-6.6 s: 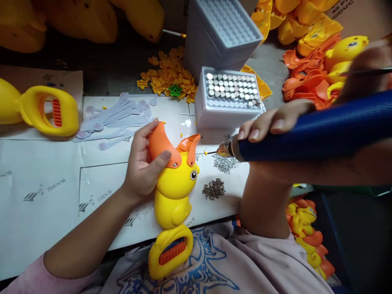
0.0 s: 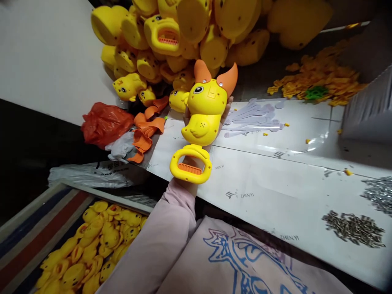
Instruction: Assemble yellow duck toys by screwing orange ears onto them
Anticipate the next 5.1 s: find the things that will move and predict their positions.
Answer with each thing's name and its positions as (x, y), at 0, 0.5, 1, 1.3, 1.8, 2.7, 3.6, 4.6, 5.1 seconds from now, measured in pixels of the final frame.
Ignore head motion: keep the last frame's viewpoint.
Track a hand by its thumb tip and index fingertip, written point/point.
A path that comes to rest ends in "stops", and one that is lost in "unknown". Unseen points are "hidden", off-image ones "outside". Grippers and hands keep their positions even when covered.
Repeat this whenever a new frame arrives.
yellow duck toy with orange beak: hidden hidden (209, 130) (210, 129) (208, 127) (225, 120) (258, 134) (283, 159) (286, 164)
thin white plastic strip: hidden hidden hidden hidden hidden (235, 153) (313, 132) outside outside

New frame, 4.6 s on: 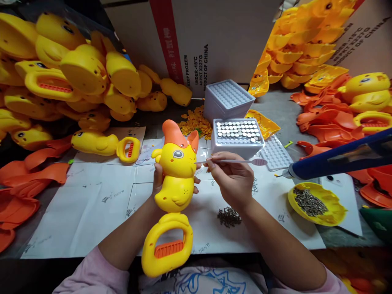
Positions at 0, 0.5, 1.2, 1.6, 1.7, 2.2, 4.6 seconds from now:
thin white plastic strip: (232, 162) (229, 160) (225, 168) (220, 168) (219, 167) hidden hidden
left hand: (155, 163)/(192, 160) (161, 165)/(195, 163) (166, 163)/(195, 164) (166, 165)/(196, 164) (167, 166)/(196, 164) (161, 166)/(195, 167) (181, 191)/(195, 182)
right hand: (209, 163)/(211, 160) (211, 161)/(210, 158) (207, 169)/(205, 166) (205, 169)/(207, 166) (205, 169)/(206, 167) (200, 167)/(201, 161) (277, 262)/(277, 257)

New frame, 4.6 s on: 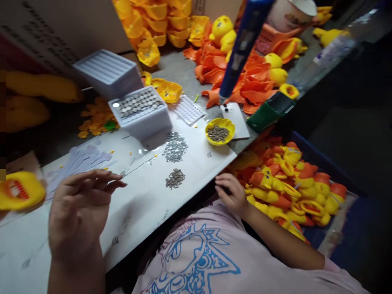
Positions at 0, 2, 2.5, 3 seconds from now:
right hand: (216, 186)/(214, 183) outside (53, 270)/(66, 179) (114, 130)/(117, 116)

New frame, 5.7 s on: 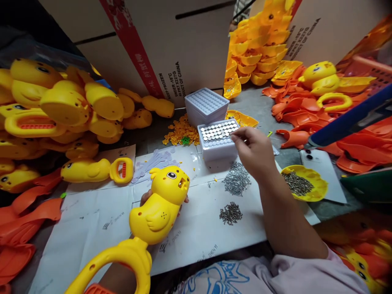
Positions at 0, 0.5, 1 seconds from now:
silver button battery: (232, 136) (184, 180) (183, 180)
right hand: (230, 140)/(226, 140) (187, 180)/(186, 181) (186, 182)/(185, 184)

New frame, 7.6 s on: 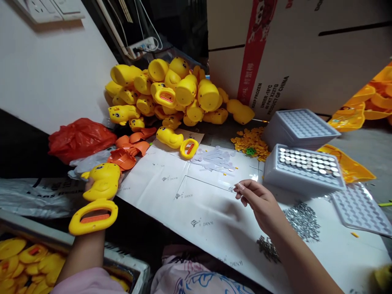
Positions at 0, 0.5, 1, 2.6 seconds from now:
yellow duck toy without beak: hidden (127, 199) hidden (217, 202)
orange plastic beak piece: hidden (160, 162) (261, 178) (264, 176)
right hand: (236, 184)/(235, 189) (229, 190)/(233, 182) (253, 185)/(273, 177) (273, 173)/(270, 161)

